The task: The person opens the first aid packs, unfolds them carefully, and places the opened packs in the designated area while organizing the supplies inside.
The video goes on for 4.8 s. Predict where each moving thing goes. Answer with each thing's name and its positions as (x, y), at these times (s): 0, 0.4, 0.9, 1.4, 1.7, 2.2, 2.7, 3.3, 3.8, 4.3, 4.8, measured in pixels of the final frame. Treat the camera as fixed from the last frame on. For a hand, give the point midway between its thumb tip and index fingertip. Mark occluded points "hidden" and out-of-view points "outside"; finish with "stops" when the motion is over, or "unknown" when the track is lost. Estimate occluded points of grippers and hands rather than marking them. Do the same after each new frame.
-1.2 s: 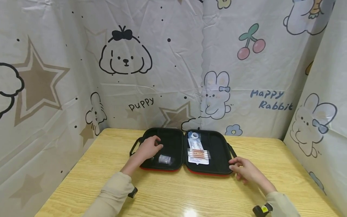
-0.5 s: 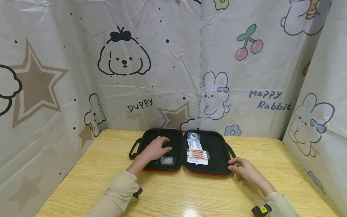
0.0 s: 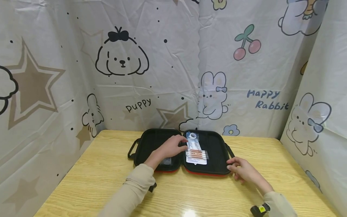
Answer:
clear pack of brown cotton swabs: (197, 155) (197, 155) (197, 154) (197, 151) (192, 148) (178, 143) (158, 140) (141, 145) (143, 149) (146, 149) (149, 149)
left hand: (187, 144) (193, 149) (193, 152) (192, 148) (189, 144) (175, 140) (154, 137) (137, 141) (139, 144) (142, 146) (145, 147)

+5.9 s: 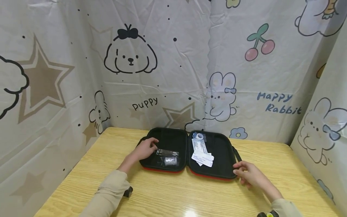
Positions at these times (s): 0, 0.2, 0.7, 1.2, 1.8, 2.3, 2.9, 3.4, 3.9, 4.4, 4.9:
clear pack of brown cotton swabs: (167, 153) (172, 156) stops
white adhesive bandage strip: (204, 156) (204, 156) (204, 156) (204, 156) (204, 156) (204, 156) (204, 158) (199, 149) (184, 143) (166, 141) (152, 140)
left hand: (158, 143) (160, 144) (168, 141) (184, 144) (194, 148) (197, 152) (196, 154) (193, 145) (178, 141) (161, 139) (147, 139)

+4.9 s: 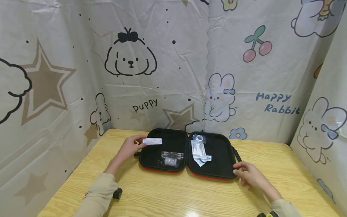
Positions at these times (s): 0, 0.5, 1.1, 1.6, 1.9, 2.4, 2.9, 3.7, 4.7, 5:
white adhesive bandage strip: (152, 141) (146, 146) (156, 146) (168, 148) (172, 148) (168, 149) stops
left hand: (148, 140) (142, 143) (151, 143) (161, 143) (163, 142) (168, 143) (178, 143) (196, 149) (196, 153) (196, 149)

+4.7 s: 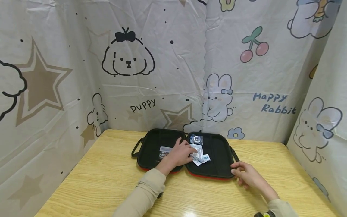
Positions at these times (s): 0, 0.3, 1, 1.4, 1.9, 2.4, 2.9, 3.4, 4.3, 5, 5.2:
teal and white dressing packet: (197, 151) (198, 150) (195, 139) (188, 138) (168, 130) (152, 129) (147, 134) (153, 140) (165, 140) stops
left hand: (194, 153) (194, 149) (190, 142) (183, 138) (163, 130) (147, 129) (143, 133) (148, 138) (158, 139) (156, 139) (158, 141)

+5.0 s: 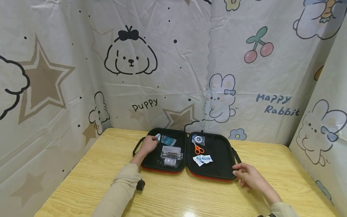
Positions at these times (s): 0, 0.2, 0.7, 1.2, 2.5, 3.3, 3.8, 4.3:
left hand: (158, 139) (160, 141) (159, 139) (173, 140) (191, 152) (191, 152) unknown
right hand: (230, 168) (230, 168) (230, 168) (230, 168) (225, 157) (208, 154) (206, 159) (208, 158)

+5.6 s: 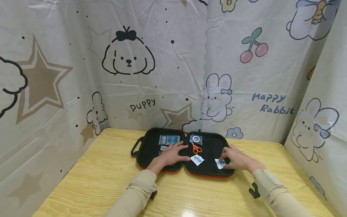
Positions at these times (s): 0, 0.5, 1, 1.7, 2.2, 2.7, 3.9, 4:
small white and blue wipe sachet: (221, 163) (212, 163) (204, 162) stops
small white and blue wipe sachet: (197, 160) (197, 160) (197, 160) (197, 160) (197, 160) (196, 159) (202, 156) (205, 156)
right hand: (220, 163) (215, 161) (207, 155) (210, 152) (203, 151) (198, 153) (204, 151) (207, 151)

